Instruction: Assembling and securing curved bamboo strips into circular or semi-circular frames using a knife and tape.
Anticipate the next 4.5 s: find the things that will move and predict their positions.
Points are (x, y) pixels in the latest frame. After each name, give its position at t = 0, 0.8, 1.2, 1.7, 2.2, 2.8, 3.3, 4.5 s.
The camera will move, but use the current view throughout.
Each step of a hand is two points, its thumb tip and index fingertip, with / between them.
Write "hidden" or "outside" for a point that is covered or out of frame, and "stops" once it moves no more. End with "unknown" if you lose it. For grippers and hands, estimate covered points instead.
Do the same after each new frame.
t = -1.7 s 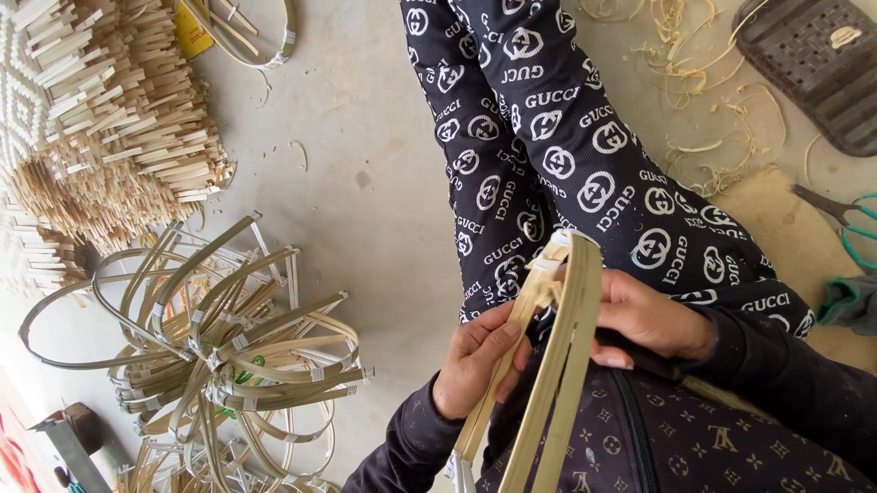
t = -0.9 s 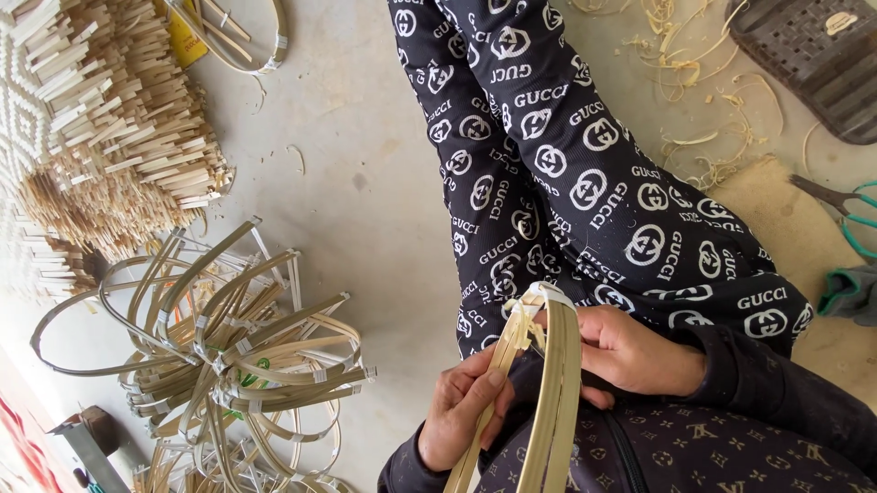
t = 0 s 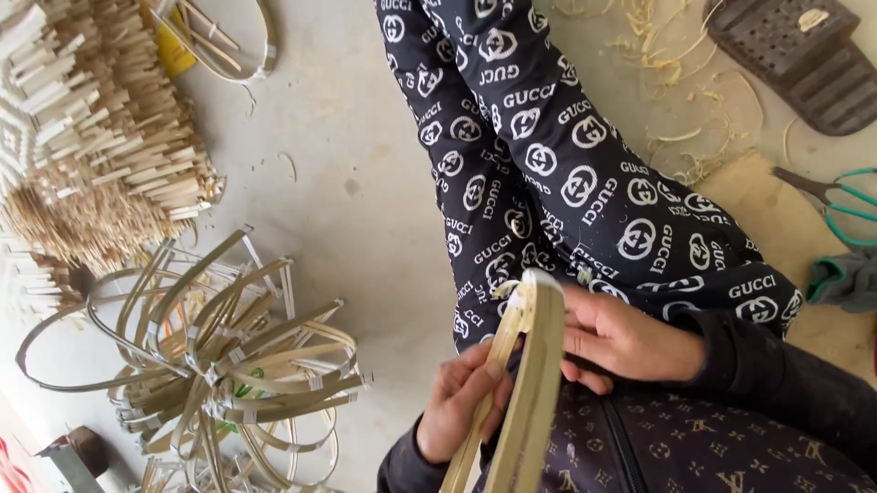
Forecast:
U-shaped bamboo frame with white crossbar: (521, 377) (512, 362) (491, 322) (452, 256) (488, 329) (558, 276) (553, 312) (569, 308)
knife with wooden handle: (586, 367) (582, 324) (638, 279) (715, 217) (656, 301) (644, 343) (645, 345) (556, 297)
left hand: (496, 365)/(522, 344) (499, 346)/(528, 327) (504, 311)/(529, 295) (528, 274)/(558, 254) (497, 298)/(525, 268) (493, 275)/(514, 257) (499, 288)/(522, 271) (501, 288)/(525, 277)
right hand: (553, 340)/(525, 327) (560, 342)/(552, 281) (563, 297)/(535, 249) (646, 162)/(671, 85) (571, 224)/(520, 223) (550, 273)/(522, 240) (539, 280)/(526, 262) (536, 287)/(515, 270)

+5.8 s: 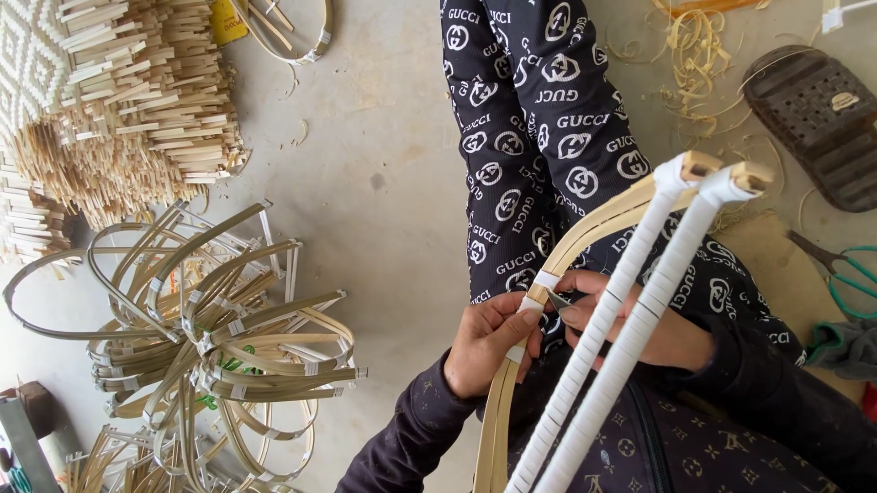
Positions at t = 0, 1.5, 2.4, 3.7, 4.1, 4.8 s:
U-shaped bamboo frame with white crossbar: (582, 301) (581, 335) (577, 324) (554, 191) (400, 152) (494, 274)
knife with wooden handle: (565, 307) (558, 334) (552, 326) hidden (695, 130) (638, 165)
left hand: (531, 314)/(552, 311) (522, 334)/(542, 331) (526, 318)/(546, 320) (537, 286)/(558, 275) (485, 221)/(499, 211) (467, 314)/(450, 261)
right hand: (569, 314)/(544, 299) (553, 331)/(528, 324) (555, 325)/(538, 309) (578, 313)/(543, 264) (640, 134)/(654, 68) (600, 256)/(602, 170)

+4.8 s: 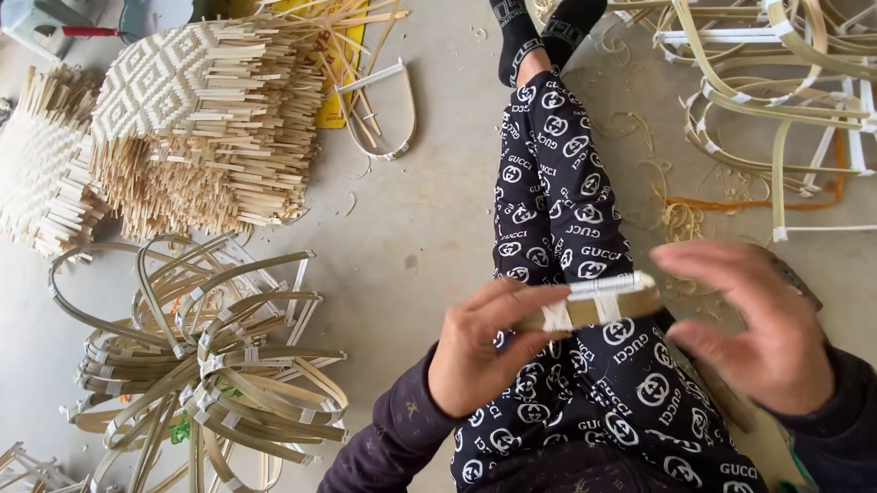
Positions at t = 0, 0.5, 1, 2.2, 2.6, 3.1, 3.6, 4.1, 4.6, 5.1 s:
U-shaped bamboo frame with white crossbar: (586, 304) (597, 327) (597, 323) (606, 323) (604, 322) (602, 311) (618, 301) (632, 306) (682, 176) hidden
left hand: (551, 335)/(559, 286) (589, 351)/(592, 305) (583, 346)/(582, 299) (539, 328)/(551, 316) (564, 335)/(566, 308) (557, 318)/(561, 300) (605, 348)/(616, 309) (620, 345)/(631, 311) (445, 211)/(440, 189) (422, 174)/(399, 150)
right hand: (659, 313)/(668, 256) (613, 348)/(613, 309) (629, 343)/(628, 308) (685, 324)/(642, 289) (641, 352)/(639, 304) (649, 332)/(649, 297) (677, 353)/(667, 284) (666, 342)/(656, 297) (801, 191)/(776, 202) (722, 285)/(710, 273)

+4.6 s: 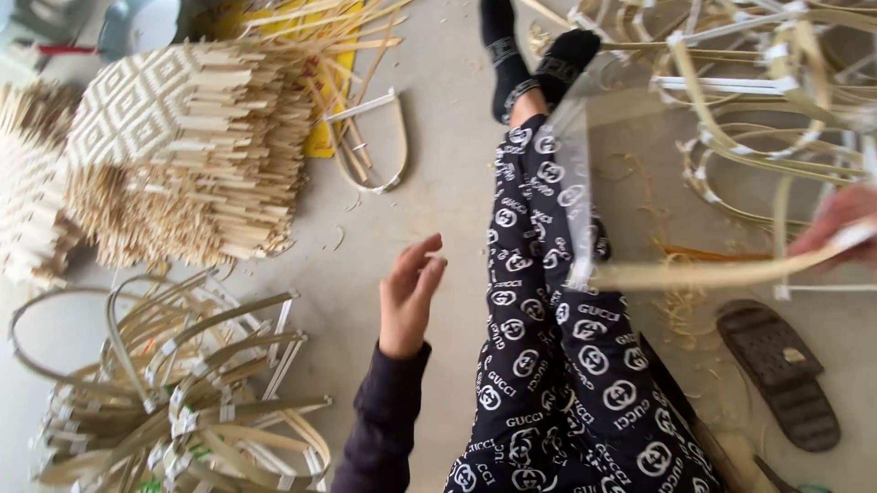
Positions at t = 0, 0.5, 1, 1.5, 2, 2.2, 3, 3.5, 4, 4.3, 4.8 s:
U-shaped bamboo frame with white crossbar: (367, 142) (367, 142) (388, 171) (591, 292) (672, 342) (687, 350) (650, 373) (643, 368) (678, 399) (696, 412) (705, 470)
knife with wooden handle: (685, 411) (685, 411) (685, 411) (685, 411) (685, 411) (685, 411) (685, 411) (741, 381) outside outside outside
left hand: (445, 267)/(441, 241) (422, 206)/(399, 182) (408, 245)/(410, 239) (525, 436)/(535, 438) (533, 416)/(539, 372) (560, 371)/(561, 329) (601, 423)/(621, 398) (562, 402)/(582, 390) (578, 425)/(597, 428) (577, 446)/(597, 447) (566, 480)/(584, 484)
right hand: (807, 261)/(780, 268) (721, 337)/(709, 323) (677, 336)/(667, 319) (641, 330)/(624, 280) (698, 371)/(691, 327) (712, 459)/(725, 400) (719, 379)/(717, 365) (712, 394)/(720, 377) (647, 444)/(623, 429) (615, 467)/(598, 438) outside/(579, 471)

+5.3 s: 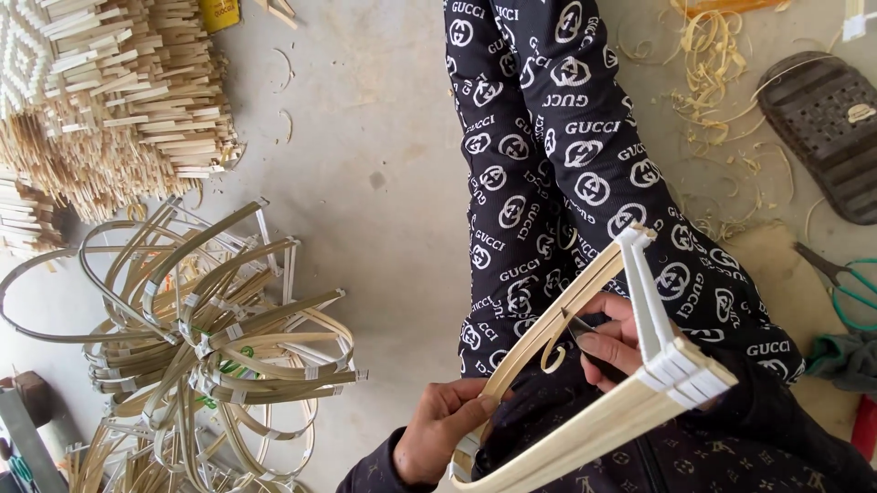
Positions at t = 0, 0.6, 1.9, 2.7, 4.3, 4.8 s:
U-shaped bamboo frame with white crossbar: (589, 370) (586, 373) (614, 313) (599, 323) (569, 281) (510, 233)
knife with wooden handle: (606, 356) (660, 323) (585, 352) (676, 328) hidden hidden
left hand: (490, 400)/(509, 397) (478, 389)/(500, 388) (531, 344)/(559, 338) (497, 382)/(519, 375) (504, 329)/(512, 324) unknown
right hand: (578, 343)/(563, 320) (643, 300)/(620, 274) (583, 354)/(563, 329) (648, 283)/(623, 236) (586, 311)/(582, 271) (589, 256)/(566, 217)

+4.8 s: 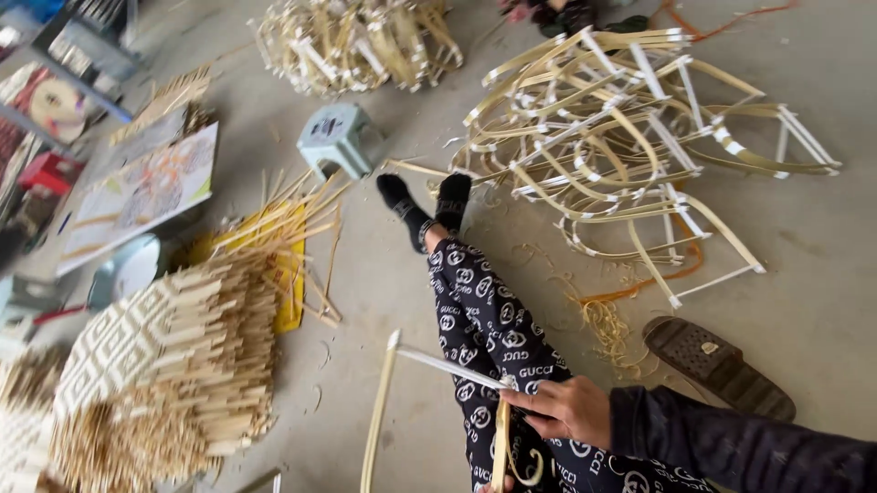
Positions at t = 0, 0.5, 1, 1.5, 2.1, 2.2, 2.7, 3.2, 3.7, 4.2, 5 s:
U-shaped bamboo frame with white crossbar: (481, 435) (420, 386) (419, 358) (500, 407) (497, 372) (503, 364) (567, 392) (567, 412) (542, 413) (537, 408) (539, 417)
knife with wooden handle: hidden (556, 329) (562, 425) (565, 367) (557, 453) (570, 467) (529, 483) (552, 475) outside outside outside
right hand: (530, 424)/(503, 390) (546, 334)/(540, 297) (550, 397)/(523, 384) (532, 313)/(496, 326) (526, 441)/(505, 431) (513, 438)/(491, 426) (512, 471)/(495, 430) (541, 461)/(524, 434) outside/(522, 478) outside/(502, 465) outside

